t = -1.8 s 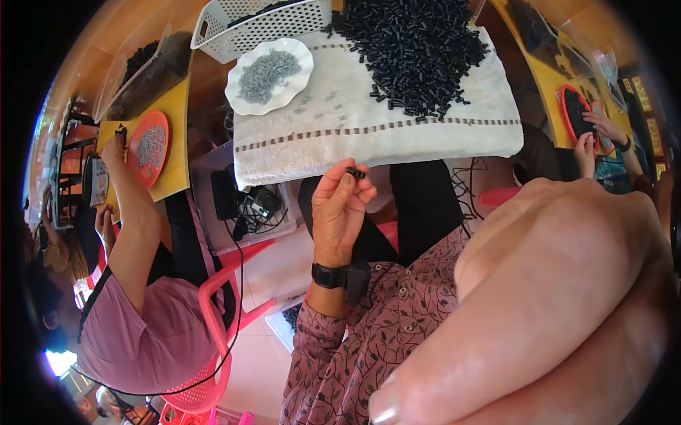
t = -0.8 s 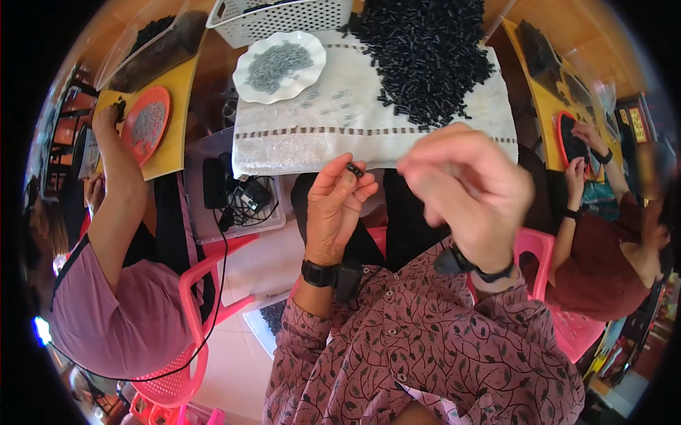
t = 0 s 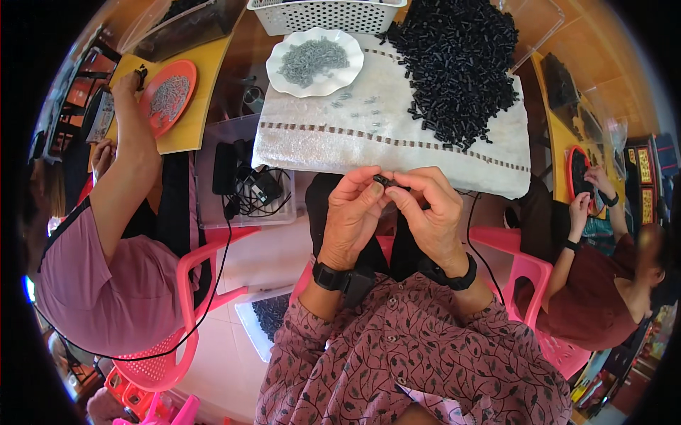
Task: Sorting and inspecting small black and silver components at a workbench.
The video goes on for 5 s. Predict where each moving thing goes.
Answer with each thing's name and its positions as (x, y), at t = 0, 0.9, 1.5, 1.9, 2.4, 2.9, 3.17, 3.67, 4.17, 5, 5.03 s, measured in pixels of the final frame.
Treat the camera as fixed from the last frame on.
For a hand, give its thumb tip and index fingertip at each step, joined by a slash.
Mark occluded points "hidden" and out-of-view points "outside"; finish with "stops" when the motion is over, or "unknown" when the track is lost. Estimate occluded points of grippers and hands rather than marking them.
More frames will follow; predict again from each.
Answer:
small black plastic component: (383, 181) (388, 185) (390, 187) (394, 187) (395, 189) (389, 188) (385, 185) (390, 188) (384, 184) (363, 179) (363, 180)
left hand: (373, 188)/(373, 167) (378, 191)/(381, 173) (380, 191)/(384, 174) (381, 191)/(386, 174) (382, 192)/(388, 174) (376, 189)/(382, 175) (371, 187)/(379, 173) (372, 184)/(382, 183) (369, 180)/(379, 175) (354, 181)/(358, 171) (353, 181)/(358, 170)
right hand: (394, 189)/(398, 176) (396, 194)/(402, 185) (399, 196)/(404, 186) (400, 195)/(404, 189) (400, 196)/(405, 189) (392, 200)/(400, 188) (389, 198)/(395, 186) (397, 194)/(396, 193) (390, 194)/(392, 190) (371, 191)/(375, 182) (371, 191)/(374, 181)

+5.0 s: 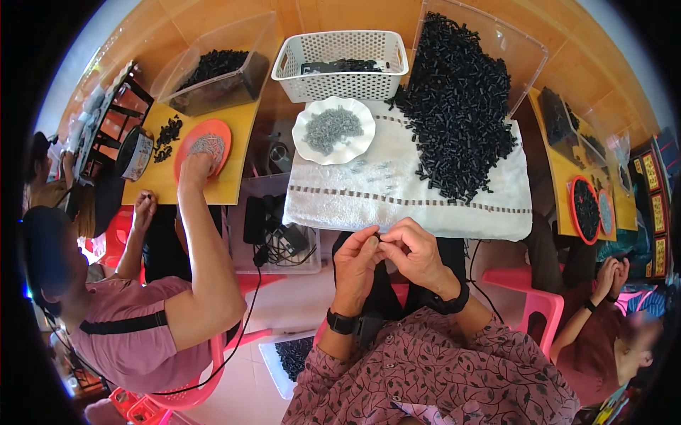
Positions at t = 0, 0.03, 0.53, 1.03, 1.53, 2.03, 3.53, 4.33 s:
small black plastic component: (378, 236) (378, 237) (372, 141) hidden hidden hidden hidden hidden
left hand: (370, 237)/(374, 228) (370, 237)/(374, 228) (363, 136)/(366, 130) (349, 64)/(346, 64) (337, 199)/(351, 188) (368, 235)/(384, 224) (362, 226)/(372, 218) (353, 194)/(351, 191)
right hand: (385, 246)/(387, 238) (385, 246)/(387, 238) (426, 234)/(428, 230) (435, 236)/(436, 232) (435, 230)/(437, 225) (439, 204)/(438, 198) (465, 207)/(466, 201) (459, 197)/(462, 196)

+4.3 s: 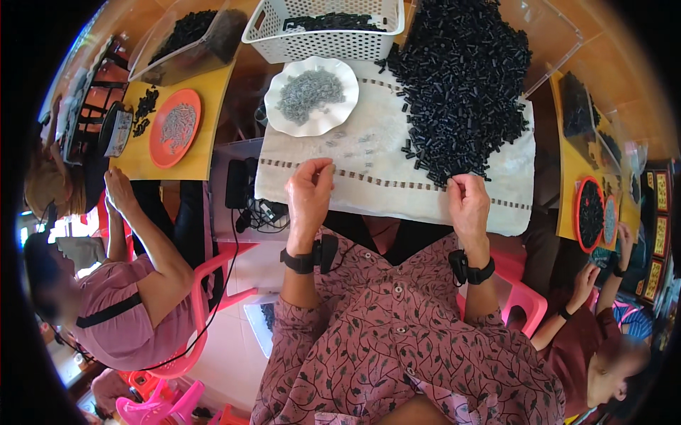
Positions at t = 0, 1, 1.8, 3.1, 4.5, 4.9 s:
tiny silver spring: hidden hidden (373, 177) (383, 198) (386, 201) (420, 190)
left hand: (331, 168)/(330, 164) (319, 152)/(317, 149) (361, 176)/(366, 168) (379, 197)/(383, 190) (374, 197)/(381, 185) (386, 187)/(387, 181)
right hand: (453, 181)/(456, 180) (441, 174)/(445, 171) (407, 190)/(415, 176) (391, 198)/(389, 195) (395, 200)/(396, 198) (421, 195)/(420, 192)

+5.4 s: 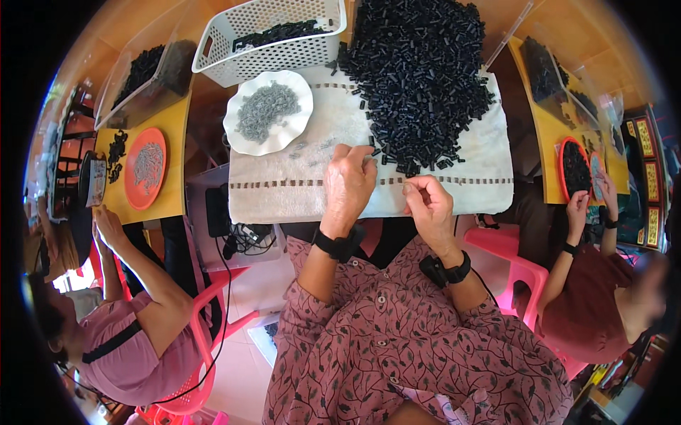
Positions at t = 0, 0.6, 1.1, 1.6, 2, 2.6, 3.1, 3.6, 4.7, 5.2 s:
small black plastic component: (376, 152) (370, 163) (365, 174) (340, 198) (337, 201) (340, 204) (344, 205) (343, 207) (341, 202) (337, 202)
small black plastic insert: hidden hidden (367, 165) (367, 165) (367, 165) (367, 165) (367, 165) (369, 168) (353, 199) (340, 209)
tiny silver spring: hidden hidden (394, 188) (359, 203) (347, 206) (347, 207) hidden hidden hidden hidden
left hand: (367, 161)/(371, 152) (372, 156)/(378, 150) (362, 179)/(363, 167) (335, 203)/(341, 187) (328, 206)/(335, 194) (333, 207)/(339, 196) (336, 208)/(344, 197) (333, 209)/(341, 197) (332, 207)/(337, 192) (328, 206)/(332, 191)
right hand: (408, 188)/(407, 186) (401, 187)/(403, 186) (398, 192)/(396, 188) (368, 202)/(367, 198) (355, 206)/(353, 202) (355, 209)/(354, 204) (353, 209)/(355, 205) (386, 174)/(382, 166) (362, 202)/(358, 191) (352, 211)/(349, 204)

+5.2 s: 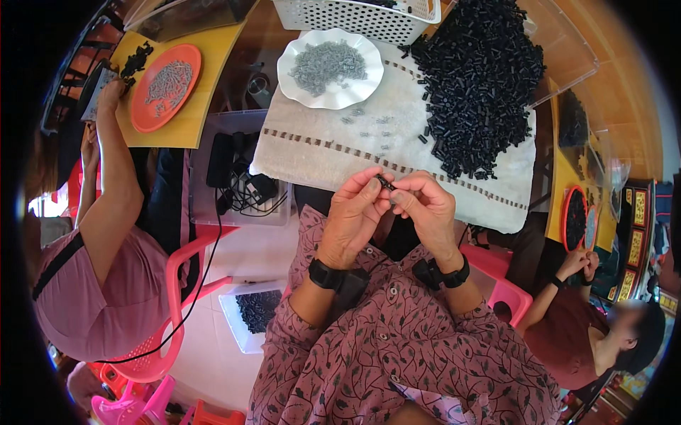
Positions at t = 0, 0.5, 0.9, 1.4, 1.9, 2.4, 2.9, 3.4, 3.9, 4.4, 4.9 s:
small black plastic component: (382, 181) (381, 181) (382, 184) (385, 186) (385, 187) (386, 188) (385, 187) (389, 191) (388, 191) (396, 190) (395, 193)
left hand: (370, 182)/(377, 167) (370, 183)/(378, 169) (371, 185)/(378, 171) (374, 189)/(379, 175) (372, 188)/(380, 174) (376, 189)/(385, 176) (374, 186)/(383, 173) (377, 189)/(387, 177) (379, 189)/(385, 166) (385, 195)/(393, 167) (390, 207)/(393, 174)
right hand: (397, 193)/(396, 185) (392, 196)/(394, 190) (390, 197)/(394, 192) (390, 198)/(395, 194) (389, 199)/(396, 193) (389, 199)/(400, 195) (387, 200)/(397, 195) (390, 202)/(405, 190) (386, 204)/(398, 182) (394, 201)/(405, 183) (394, 201)/(406, 188)

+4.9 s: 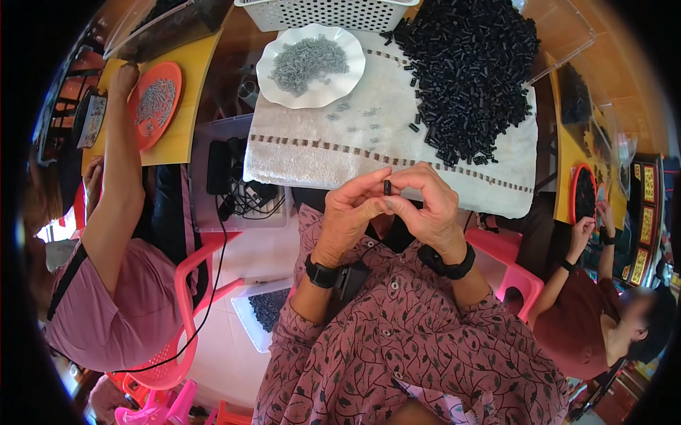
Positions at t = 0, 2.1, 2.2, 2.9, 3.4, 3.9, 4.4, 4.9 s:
small black plastic component: (387, 188) (403, 161) (406, 158) hidden hidden hidden hidden hidden
left hand: (384, 202)/(385, 167) (389, 159)/(393, 149) (393, 153)/(398, 142) outside (403, 107)/(402, 109) (411, 137)/(410, 131) (416, 125)/(422, 118) (416, 127)/(416, 121)
right hand: (387, 197)/(397, 183) (406, 170)/(415, 166) (411, 166)/(418, 163) (406, 191)/(410, 190) (437, 179)/(440, 179) (455, 173)/(459, 170) (449, 174)/(453, 171) (446, 174)/(451, 171)

